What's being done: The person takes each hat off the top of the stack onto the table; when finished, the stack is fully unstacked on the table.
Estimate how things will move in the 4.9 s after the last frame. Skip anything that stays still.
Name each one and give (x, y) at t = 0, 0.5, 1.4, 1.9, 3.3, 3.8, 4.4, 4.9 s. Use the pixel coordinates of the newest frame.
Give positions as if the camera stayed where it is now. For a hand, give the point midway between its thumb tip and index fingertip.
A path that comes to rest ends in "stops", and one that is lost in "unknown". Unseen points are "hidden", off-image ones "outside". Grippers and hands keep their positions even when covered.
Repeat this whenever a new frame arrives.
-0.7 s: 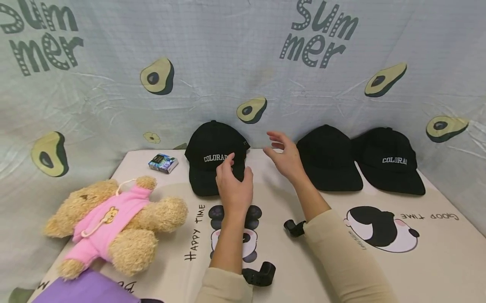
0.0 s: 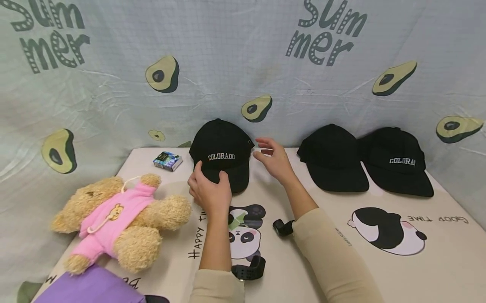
black COLORADO baseball cap: (221, 155) (220, 155) (221, 155) (223, 149) (250, 139) (265, 139) (277, 149) (281, 153)
left hand: (208, 166) (200, 176) (203, 179) (204, 173) (230, 162) (243, 163) (256, 171) (263, 180)
right hand: (253, 146) (243, 149) (241, 147) (244, 142) (272, 131) (287, 133) (300, 143) (304, 147)

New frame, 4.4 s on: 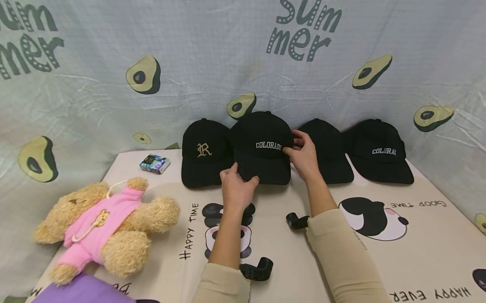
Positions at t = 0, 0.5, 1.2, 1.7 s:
left hand: (243, 169) (251, 178) (256, 182) (257, 180)

